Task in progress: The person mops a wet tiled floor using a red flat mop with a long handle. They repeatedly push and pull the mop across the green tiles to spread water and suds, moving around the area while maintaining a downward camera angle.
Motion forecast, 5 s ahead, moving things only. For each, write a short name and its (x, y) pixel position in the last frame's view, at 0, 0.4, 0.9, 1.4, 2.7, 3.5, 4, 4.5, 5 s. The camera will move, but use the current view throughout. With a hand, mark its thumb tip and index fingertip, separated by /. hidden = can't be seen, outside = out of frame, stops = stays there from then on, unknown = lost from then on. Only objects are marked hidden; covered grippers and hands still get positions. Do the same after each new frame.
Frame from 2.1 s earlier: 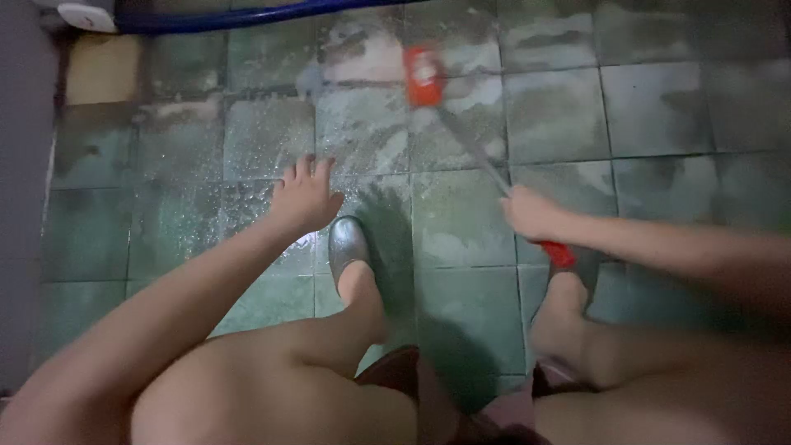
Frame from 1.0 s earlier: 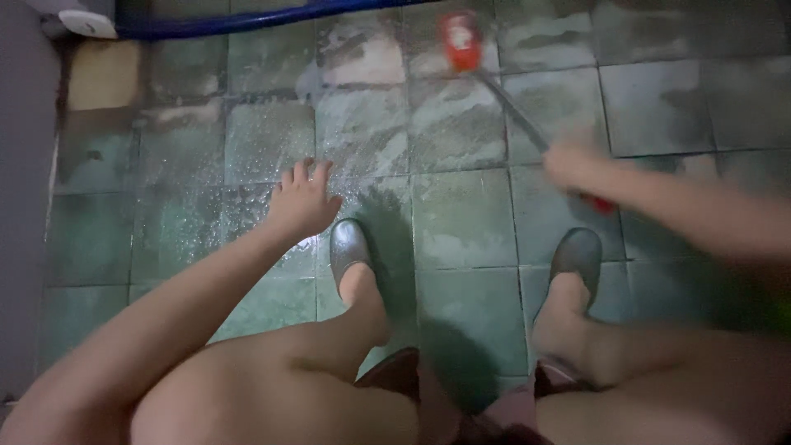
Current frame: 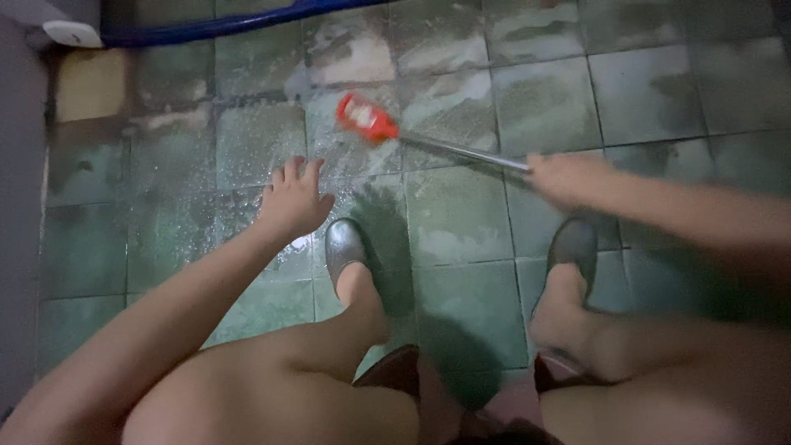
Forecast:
red scrub mop with metal handle: (460, 153) (526, 103) (538, 100) (494, 131) (476, 147) (524, 120) (508, 136) (533, 131) (572, 110)
right hand: (541, 188)/(547, 190) (568, 185)/(575, 176) (597, 156)/(595, 145) (571, 168)/(579, 169) (551, 175)/(565, 185) (585, 160)/(596, 157) (577, 187)/(584, 189) (570, 204)/(577, 205) (606, 187)/(616, 186)

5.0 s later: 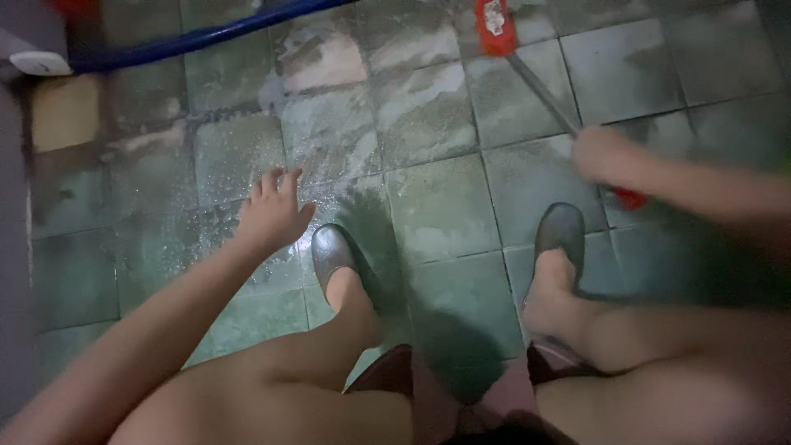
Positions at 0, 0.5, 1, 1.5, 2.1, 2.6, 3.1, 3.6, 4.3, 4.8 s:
red scrub mop with metal handle: (545, 96) (495, 122) (478, 142) (536, 102) (537, 95) (474, 133) (483, 134) (497, 103) (497, 88) (406, 171)
right hand: (586, 171)/(595, 169) (566, 167)/(574, 171) (530, 195)/(539, 196) (578, 176)/(587, 179) (588, 174)/(592, 167) (553, 185)/(559, 181) (533, 195)/(540, 197) (552, 170)/(557, 168) (549, 144)/(558, 138) (468, 196)/(480, 202)

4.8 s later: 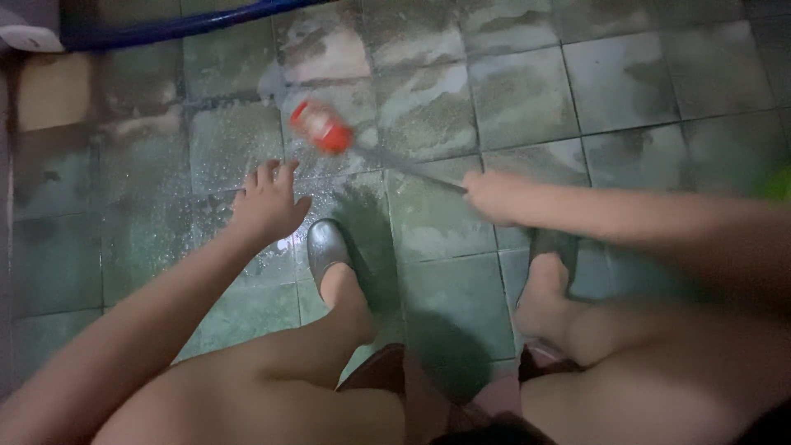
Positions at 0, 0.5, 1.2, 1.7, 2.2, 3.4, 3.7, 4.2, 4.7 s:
red scrub mop with metal handle: (409, 168) (489, 91) (413, 136) (452, 89) (460, 70) (536, 52) (449, 61) (492, 42) (425, 59)
right hand: (469, 196)/(481, 202) (537, 146)/(550, 150) (478, 154)/(492, 160) (488, 147)/(499, 149) (505, 125)/(517, 128) (532, 125)/(546, 116) (500, 130)/(503, 126) (524, 113)/(533, 114) (478, 105)/(485, 109)

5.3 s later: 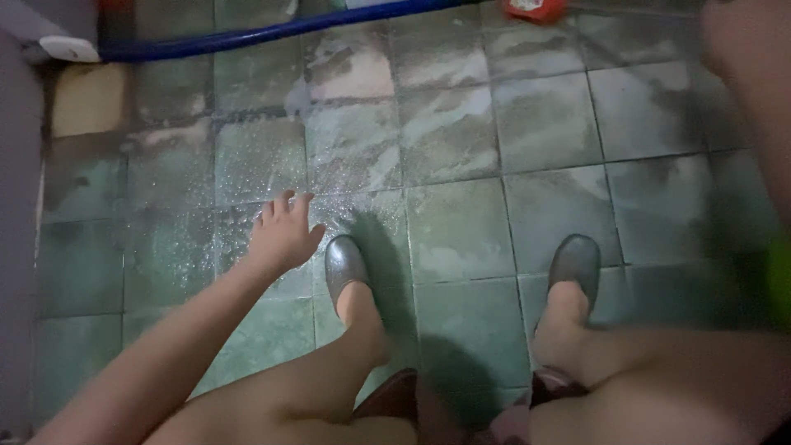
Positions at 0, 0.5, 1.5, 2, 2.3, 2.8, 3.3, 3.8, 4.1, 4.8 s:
red scrub mop with metal handle: (633, 14) (516, 63) (408, 53) (419, 39) (416, 39) (352, 50) (398, 47) (345, 61) (450, 66) (452, 91)
left hand: (324, 226)/(308, 196) (347, 211)/(334, 180) (361, 94)/(354, 94) (375, 72)/(361, 76) (351, 80)/(362, 75) (304, 77)/(283, 88) (332, 85)/(330, 96) (288, 77)/(278, 101) (405, 117)/(397, 120) (410, 138)/(394, 141)
right hand: (677, 63)/(688, 59) (510, 94)/(517, 124) (485, 94)/(490, 103) (514, 90)/(505, 104) (521, 85)/(507, 102) (540, 87)/(535, 100) (539, 79)/(529, 91) (530, 79)/(532, 98) (537, 95)/(538, 113) (507, 121)/(517, 139)

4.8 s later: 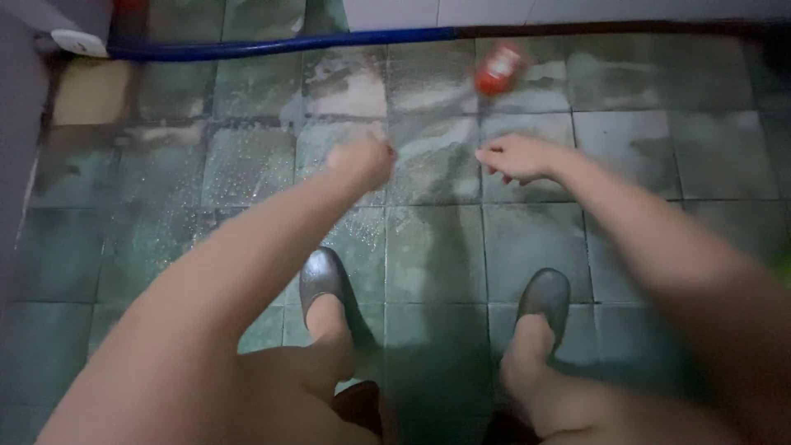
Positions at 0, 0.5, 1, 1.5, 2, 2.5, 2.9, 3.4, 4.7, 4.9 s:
red scrub mop with metal handle: (431, 120) (375, 107) (454, 139) (430, 122) (436, 101) (437, 105) (440, 151) (426, 161) (394, 119) (452, 168)
left hand: (387, 160)/(373, 161) (342, 150)/(325, 155) (393, 164)/(387, 166) (393, 169)/(385, 167) (395, 154)/(389, 152) (392, 149)/(382, 142) (379, 177)/(363, 179) (339, 204)/(347, 194) (367, 171)/(356, 176) (388, 202)/(384, 198)
right hand: (476, 153)/(487, 171) (469, 162)/(478, 169) (476, 174)/(484, 179) (536, 167)/(546, 178) (540, 175)/(552, 179) (531, 170)/(542, 183) (542, 167)/(548, 176) (540, 166)/(548, 170) (540, 173)/(551, 175) (534, 171)/(541, 175)

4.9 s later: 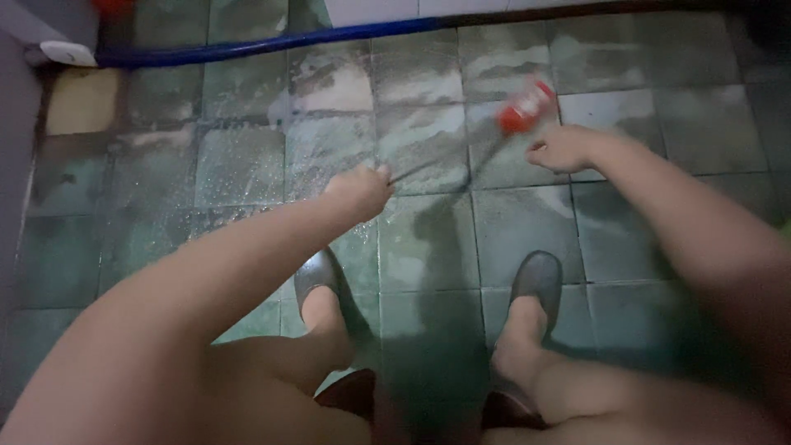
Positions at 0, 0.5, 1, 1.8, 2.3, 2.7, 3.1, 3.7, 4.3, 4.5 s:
red scrub mop with metal handle: (442, 156) (375, 112) (396, 132) (338, 118) (376, 131) (381, 170) (310, 127) (319, 130) (374, 164) (309, 137)
left hand: (381, 193)/(376, 189) (336, 168)/(332, 175) (331, 181)/(326, 188) (308, 167)/(299, 181) (309, 186)/(300, 184) (325, 208)/(313, 211) (281, 168)/(272, 179) (274, 173)/(267, 190) (306, 206)/(303, 200) (279, 198)/(275, 201)
right hand: (523, 155)/(531, 158) (525, 155)/(530, 159) (513, 154)/(520, 160) (520, 155)/(524, 161) (508, 154)/(519, 151) (510, 156)/(517, 154) (507, 158)/(519, 165) (498, 160)/(504, 158) (486, 161)/(495, 157) (491, 162)/(499, 160)

